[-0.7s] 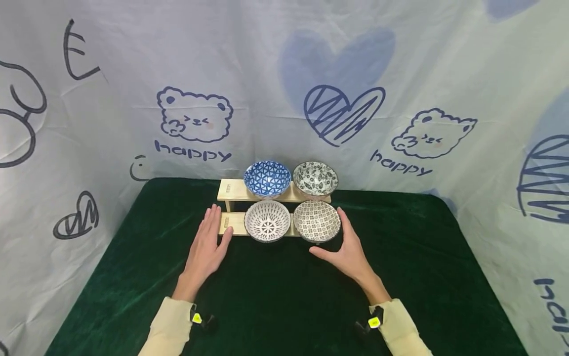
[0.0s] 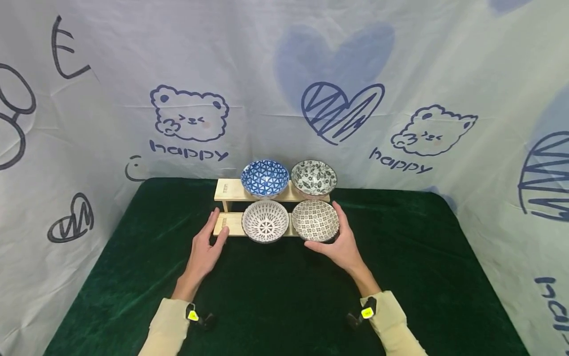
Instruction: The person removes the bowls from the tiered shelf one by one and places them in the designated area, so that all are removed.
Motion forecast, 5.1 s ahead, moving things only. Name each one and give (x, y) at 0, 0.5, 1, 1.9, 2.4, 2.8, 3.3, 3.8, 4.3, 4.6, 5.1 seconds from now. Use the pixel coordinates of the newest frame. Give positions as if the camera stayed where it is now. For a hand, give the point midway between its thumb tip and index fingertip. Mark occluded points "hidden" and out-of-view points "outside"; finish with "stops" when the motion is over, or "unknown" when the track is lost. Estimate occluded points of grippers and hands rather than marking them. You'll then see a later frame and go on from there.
beige lattice-patterned bowl: (316, 221) (315, 221) (316, 221) (316, 221) (316, 221) (319, 222) (325, 224) (332, 226) (337, 225) (340, 224) (350, 221)
right hand: (318, 218) (317, 218) (317, 219) (316, 218) (317, 219) (319, 220) (324, 222) (331, 224) (337, 224) (340, 223) (349, 220)

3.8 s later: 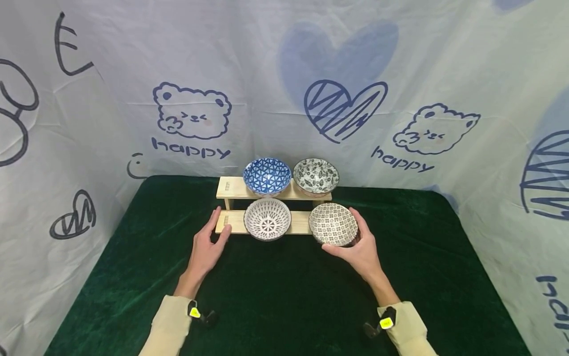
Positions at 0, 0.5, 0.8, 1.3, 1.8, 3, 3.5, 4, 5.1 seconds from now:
beige lattice-patterned bowl: (333, 224) (339, 224) (342, 223) (352, 220) (357, 213) (358, 203) stops
right hand: (333, 223) (339, 222) (342, 221) (351, 218) (357, 213) (357, 203) (357, 203) (358, 205) (356, 222)

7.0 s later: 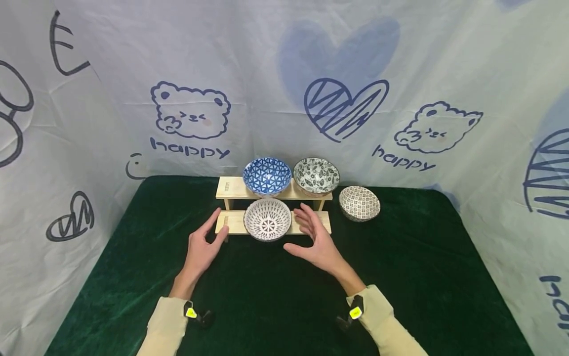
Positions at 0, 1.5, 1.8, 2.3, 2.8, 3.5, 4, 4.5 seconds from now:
white bowl with radial pattern: (268, 219) (267, 219) (268, 219) (268, 219) (271, 221) (286, 223) (297, 223) (308, 225)
right hand: (291, 220) (271, 217) (271, 217) (272, 217) (275, 218) (288, 220) (299, 221) (309, 222)

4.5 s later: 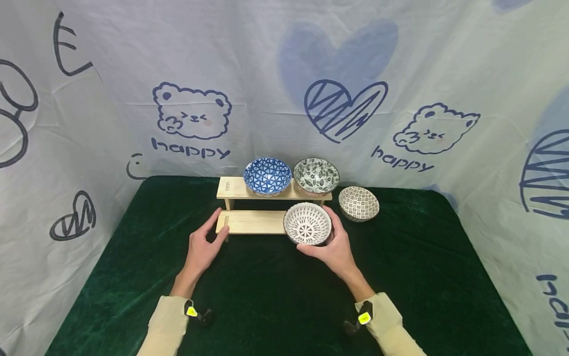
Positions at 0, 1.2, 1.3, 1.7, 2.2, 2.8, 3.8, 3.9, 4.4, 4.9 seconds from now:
white bowl with radial pattern: (308, 224) (349, 220) (354, 218) (367, 213) (379, 207) (393, 205) (404, 205) stops
right hand: (309, 222) (347, 219) (352, 217) (364, 212) (375, 206) (388, 205) (398, 205) stops

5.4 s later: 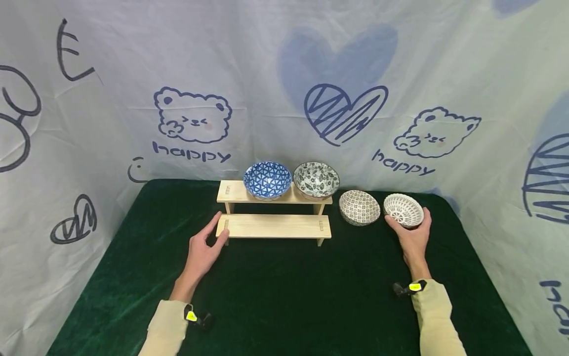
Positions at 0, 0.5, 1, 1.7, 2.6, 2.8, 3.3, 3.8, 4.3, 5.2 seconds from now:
green floral bowl: (317, 180) (317, 180) (317, 180) (317, 180) (317, 180) (317, 180) (317, 179) (320, 179) (327, 182) (342, 188)
right hand: (399, 209) (409, 210) (396, 200) (345, 194) (323, 183) (321, 181) (319, 180) (320, 181) (328, 183) (342, 190)

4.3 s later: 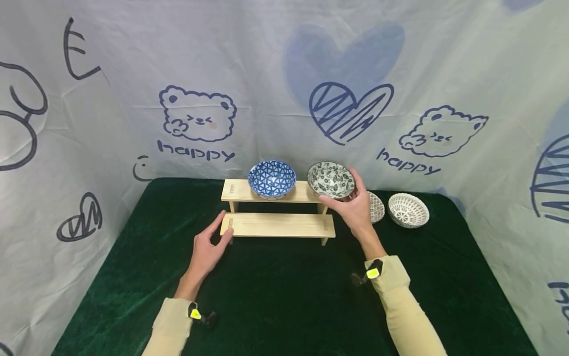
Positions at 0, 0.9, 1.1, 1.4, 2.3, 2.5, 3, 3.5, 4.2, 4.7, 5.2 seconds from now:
green floral bowl: (332, 181) (346, 188) (351, 191) (357, 197) (371, 226) (373, 233) (375, 241) (376, 246) stops
right hand: (332, 182) (347, 190) (350, 192) (357, 197) (371, 226) (372, 232) (373, 240) (373, 244) (375, 244) (375, 245) (379, 242)

